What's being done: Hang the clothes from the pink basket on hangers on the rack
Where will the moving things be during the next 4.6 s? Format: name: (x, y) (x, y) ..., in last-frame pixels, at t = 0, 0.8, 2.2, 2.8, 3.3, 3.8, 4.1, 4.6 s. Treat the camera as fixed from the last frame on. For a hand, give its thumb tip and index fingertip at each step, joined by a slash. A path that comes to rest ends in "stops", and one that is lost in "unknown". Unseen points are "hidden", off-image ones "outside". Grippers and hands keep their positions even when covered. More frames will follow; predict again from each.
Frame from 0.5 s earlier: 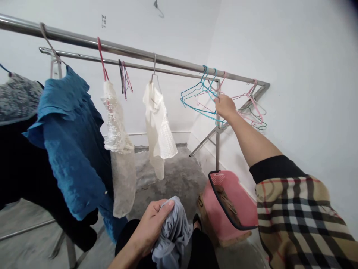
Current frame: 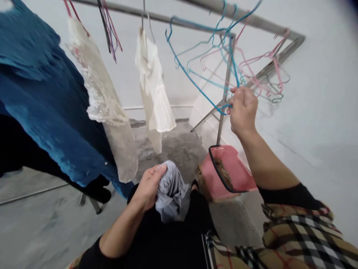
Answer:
light gray hoodie: (171, 191) (185, 194) (199, 185) (181, 188) (183, 181) (197, 177) (197, 180) (193, 182)
teal blue hanger: (204, 60) (191, 167) (225, 156) (215, 199) (214, 198) (217, 196) (218, 197) (215, 199)
left hand: (170, 165)/(171, 172) (190, 176)/(186, 182) (188, 182)/(185, 185) (181, 171)/(182, 170) (204, 197)/(204, 198) (195, 186)/(198, 179) (188, 167)/(186, 161) (189, 153)/(187, 158)
right hand: (238, 89)/(225, 92) (186, 186)/(190, 178) (220, 167)/(223, 169) (225, 198)/(221, 207) (204, 187)/(206, 199) (220, 183)/(217, 192) (227, 183)/(224, 191) (225, 184)/(222, 191)

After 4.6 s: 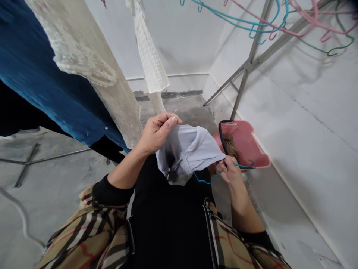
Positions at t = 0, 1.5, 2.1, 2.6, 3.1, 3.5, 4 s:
light gray hoodie: (187, 152) (188, 155) (190, 157) (177, 157) (182, 155) (185, 155) (187, 145)
teal blue hanger: (211, 170) (212, 169) (209, 148) (208, 144) (187, 138) (188, 147) (176, 134)
left hand: (179, 117)/(180, 125) (180, 139)/(181, 131) (181, 145)/(185, 141) (177, 142)/(181, 137) (165, 139)/(167, 135) (162, 146)/(165, 142) (155, 140)/(157, 137)
right hand: (225, 157)/(221, 164) (215, 156)/(217, 166) (224, 144)/(219, 143) (189, 160)/(190, 161) (208, 150)/(209, 149) (217, 140)/(216, 141) (212, 165)/(205, 161)

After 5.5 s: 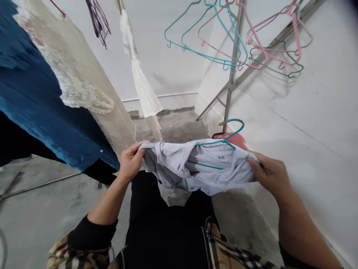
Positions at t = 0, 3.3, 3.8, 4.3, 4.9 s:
light gray hoodie: (196, 166) (164, 74) stops
khaki collared shirt: hidden (231, 148) (215, 157) (178, 179) (180, 173)
left hand: (146, 147)/(149, 144) (197, 156)/(193, 157) unknown
right hand: (249, 160)/(242, 154) (234, 136)/(231, 135) unknown

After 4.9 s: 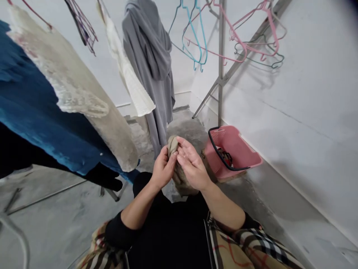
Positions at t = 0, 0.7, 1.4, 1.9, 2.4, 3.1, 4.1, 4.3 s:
khaki collared shirt: (178, 166) (177, 164) (188, 152) (165, 174) (160, 171) (164, 157) (189, 163) (189, 162)
light blue hanger: (183, 37) (183, 37) (183, 37) (183, 37) (179, 13) (195, 162) (212, 162) (211, 158)
left hand: (178, 152)/(177, 147) (172, 149)/(173, 144) (170, 144)/(171, 143) (170, 147)/(171, 157) (160, 146)/(162, 156) (159, 139)/(161, 139) (178, 153)/(181, 145) (175, 151)/(179, 148)
right hand: (179, 156)/(177, 138) (194, 144)/(187, 136) (215, 126)/(208, 118) (206, 63)/(201, 61) (187, 10)/(181, 14) (210, 164)/(205, 165) (205, 158)/(214, 167) (206, 156)/(210, 164)

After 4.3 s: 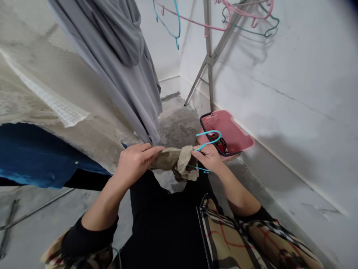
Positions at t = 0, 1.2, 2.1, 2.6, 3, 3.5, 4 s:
khaki collared shirt: (175, 161) (161, 158) (166, 152) (170, 158) (168, 156) (202, 132) (157, 62)
light blue hanger: (199, 154) (170, 138) (167, 134) (176, 139) (166, 134) (201, 66) outside
left hand: (158, 152)/(163, 147) (122, 147)/(126, 143) (134, 148)/(138, 145) (144, 153)/(149, 150) (132, 147)/(134, 143) (113, 138)/(114, 133) (136, 149)/(137, 141)
right hand: (192, 153)/(198, 160) (209, 141)/(206, 138) (199, 135)/(194, 133) (191, 137)/(188, 144) (218, 131)/(215, 136) (284, 81)/(272, 87) outside

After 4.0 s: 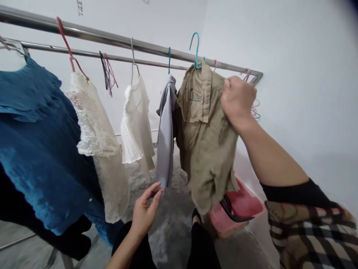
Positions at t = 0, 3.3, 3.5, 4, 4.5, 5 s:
khaki collared shirt: (207, 134) (203, 123) stops
red and black patterned garment: hidden (213, 188) (208, 181) (201, 201) (188, 206) (182, 223)
left hand: (160, 193)/(160, 184) (159, 176)/(160, 174) (150, 171)/(154, 168) (191, 204)/(188, 194) (189, 195)/(180, 185) (186, 193)/(190, 186)
right hand: (226, 81)/(224, 87) (276, 134)/(264, 133) (258, 140)/(254, 135) (207, 167)/(199, 156) (193, 191)/(185, 169) (186, 186)/(183, 183)

